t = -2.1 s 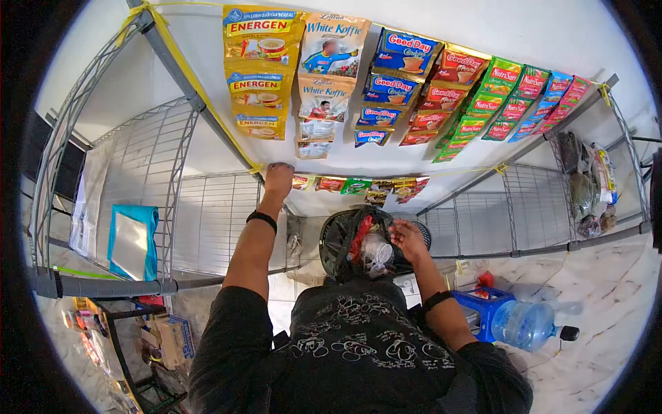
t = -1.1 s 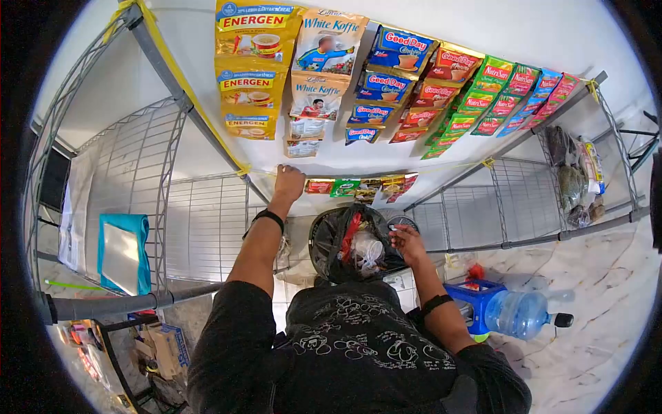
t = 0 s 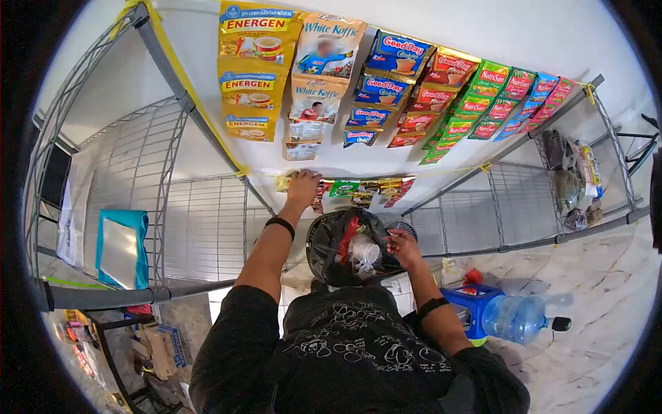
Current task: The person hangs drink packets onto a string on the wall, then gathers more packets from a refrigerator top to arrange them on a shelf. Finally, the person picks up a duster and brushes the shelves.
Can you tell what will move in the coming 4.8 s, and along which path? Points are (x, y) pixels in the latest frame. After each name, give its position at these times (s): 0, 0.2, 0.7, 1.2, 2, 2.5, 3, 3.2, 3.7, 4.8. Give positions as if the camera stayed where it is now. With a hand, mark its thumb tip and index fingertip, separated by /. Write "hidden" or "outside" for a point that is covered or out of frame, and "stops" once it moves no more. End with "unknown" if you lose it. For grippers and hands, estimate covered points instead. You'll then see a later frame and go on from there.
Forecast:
red and black Kapal Api coffee sachet strip: (318, 197) (319, 195) (316, 195) (319, 191) (324, 185) (328, 185) (304, 190) (277, 186) (276, 194) (300, 192)
left hand: (317, 188)/(319, 175) (320, 187)/(322, 178) (309, 180)/(314, 177) (320, 190)/(315, 189) (332, 184)/(317, 184) (332, 186)/(325, 185) (293, 178)/(291, 177) (270, 182)/(268, 182) (270, 188)/(267, 188) (306, 191)/(297, 189)
right hand: (392, 235)/(391, 231) (401, 237)/(399, 235) (400, 236)/(398, 233) (405, 237)/(402, 233) (408, 238)/(406, 235) (411, 236)/(409, 234) (391, 229)/(389, 226) (384, 226)/(381, 224) (384, 236)/(381, 232) (389, 239)/(386, 236)

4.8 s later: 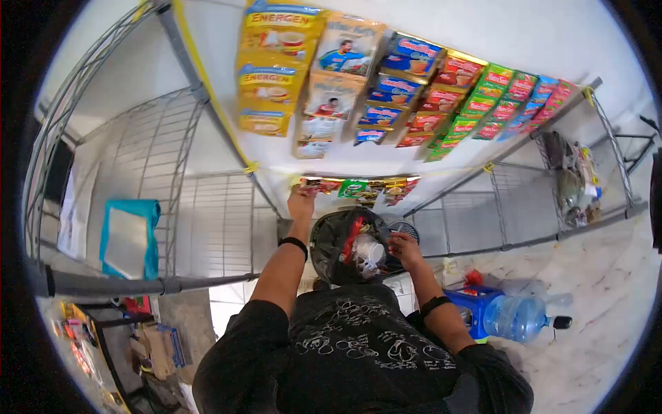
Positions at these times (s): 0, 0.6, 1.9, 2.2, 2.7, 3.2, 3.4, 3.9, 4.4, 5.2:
red and black Kapal Api coffee sachet strip: (306, 190) (319, 187) (414, 220) (450, 247) (502, 268) (507, 269) (513, 273) (549, 277) (544, 246) (515, 202)
left hand: (312, 190)/(303, 188) (319, 181)/(314, 184) (413, 191)/(408, 198) (452, 234)/(446, 239) (512, 245)/(506, 231) (501, 239)/(501, 233) (503, 250)/(505, 244) (505, 278)/(503, 270) (499, 267)/(498, 261) (482, 264)/(483, 259)
right hand: (394, 237)/(391, 234) (408, 247)/(407, 242) (400, 254)/(409, 231) (428, 268)/(448, 228) (493, 263)/(495, 250) (506, 283)/(504, 276) (514, 288)/(511, 281) (547, 269)/(545, 259) (547, 226)/(544, 223) (514, 208)/(514, 194)

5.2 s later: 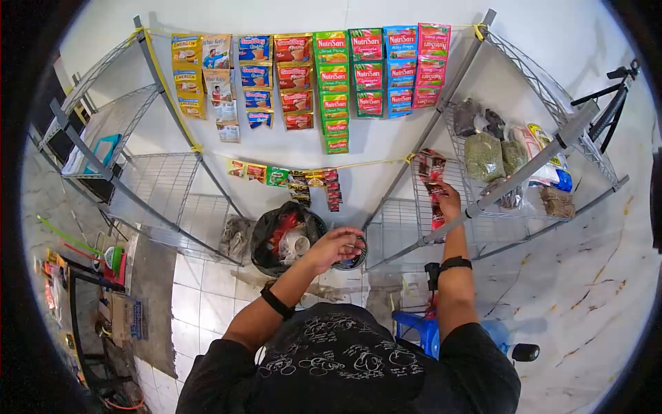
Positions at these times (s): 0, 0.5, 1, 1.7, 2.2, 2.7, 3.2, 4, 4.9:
left hand: (353, 237)/(360, 234) (359, 242)/(366, 238) (361, 251)/(367, 249) (366, 310)/(378, 321) (326, 381)/(344, 393) outside outside unknown
right hand: (436, 197)/(437, 182) (431, 200)/(429, 186) (431, 216)/(429, 201) (364, 312)/(375, 298) (290, 402)/(317, 397) outside outside unknown

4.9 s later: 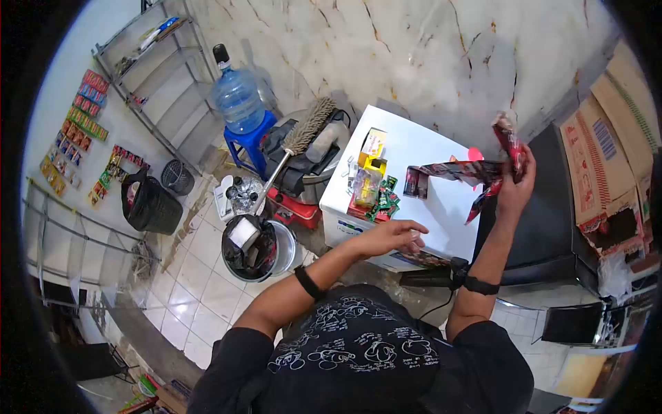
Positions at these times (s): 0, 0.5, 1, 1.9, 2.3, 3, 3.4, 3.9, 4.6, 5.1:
red and black Kapal Api coffee sachet strip: (490, 174) (508, 221) (171, 245) (99, 205) (99, 158) (99, 124) (102, 114) (109, 119) (107, 136) (103, 122)
left hand: (417, 236)/(425, 231) (418, 282)/(422, 276) (170, 301)/(161, 276) (77, 214)/(77, 198) (94, 163)/(86, 152) (100, 132)/(95, 128) (106, 122)/(100, 119) (112, 122)/(107, 121) (103, 138)/(96, 138) (81, 127)/(80, 120)
right hand: (501, 159)/(514, 143) (573, 226)/(565, 198) (171, 239)/(186, 207) (110, 186)/(112, 183) (101, 137)/(103, 150) (98, 119)/(98, 118) (99, 111)/(98, 110) (106, 116)/(105, 118) (109, 132)/(109, 134) (111, 129)/(112, 131)

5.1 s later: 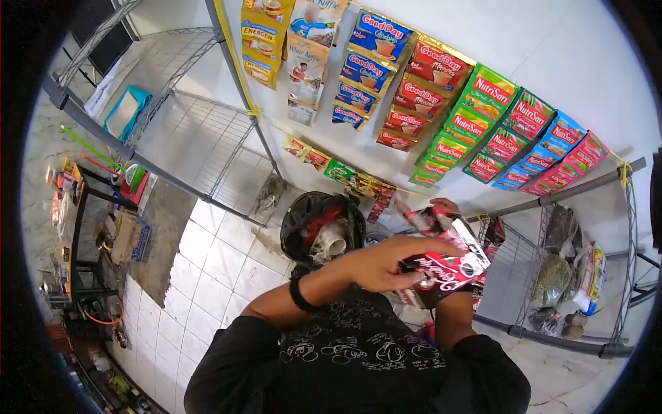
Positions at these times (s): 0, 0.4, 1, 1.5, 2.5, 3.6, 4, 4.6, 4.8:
red and black Kapal Api coffee sachet strip: (443, 259) (338, 214) (298, 193) (337, 210) (418, 178) (391, 202) stops
yellow and brown sachet strip: (369, 187) (373, 187) (360, 184) (397, 193) (429, 209) stops
narrow red sachet strip: (381, 204) (385, 196) (371, 191) (397, 212) (434, 218) (437, 222) (438, 220) (438, 218) (435, 222)
left hand: (426, 277)/(455, 254) (320, 222)/(323, 176) (288, 199)/(290, 160) (337, 199)/(345, 165) (418, 165)/(425, 166) (405, 191)/(407, 177) (385, 198)/(389, 188) (391, 183)/(395, 177) (390, 188)/(393, 180)
right hand: (434, 206)/(432, 202) (382, 194)/(390, 192) (366, 186)/(369, 184) (408, 193)/(410, 188) (438, 206)/(440, 203) stops

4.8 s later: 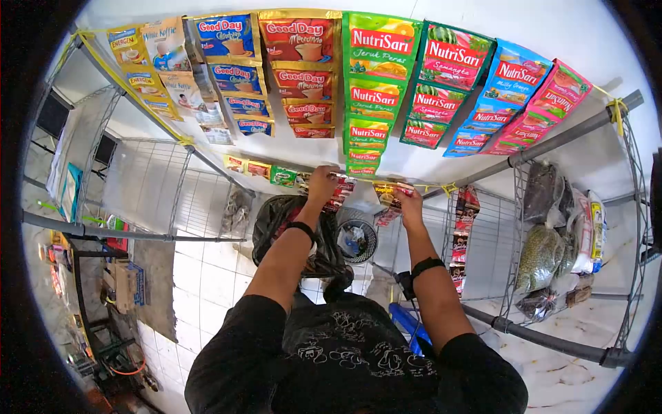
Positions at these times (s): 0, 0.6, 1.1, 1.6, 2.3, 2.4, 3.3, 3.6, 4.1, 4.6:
yellow and brown sachet strip: (385, 193) (384, 193) (384, 192) (375, 189) (366, 187) stops
narrow red sachet strip: (396, 205) (398, 199) (395, 205) (391, 195) (386, 199) (385, 197) (381, 191) stops
left hand: (337, 180)/(338, 170) (327, 182)/(330, 172) (323, 194)/(323, 188) (345, 212)/(346, 202) (361, 201)/(350, 182) (361, 200)/(349, 182) (361, 210)/(360, 203) (341, 229)/(365, 230) (267, 199)/(270, 188) (236, 187)/(240, 159)
right hand: (395, 189)/(398, 184) (394, 190)/(396, 184) (394, 189)/(396, 185) (385, 189)/(387, 185) (391, 187)/(395, 187) (389, 185)/(394, 183) (379, 199)/(385, 193) (323, 245)/(331, 221) (313, 303)/(323, 297) (297, 306)/(308, 300)

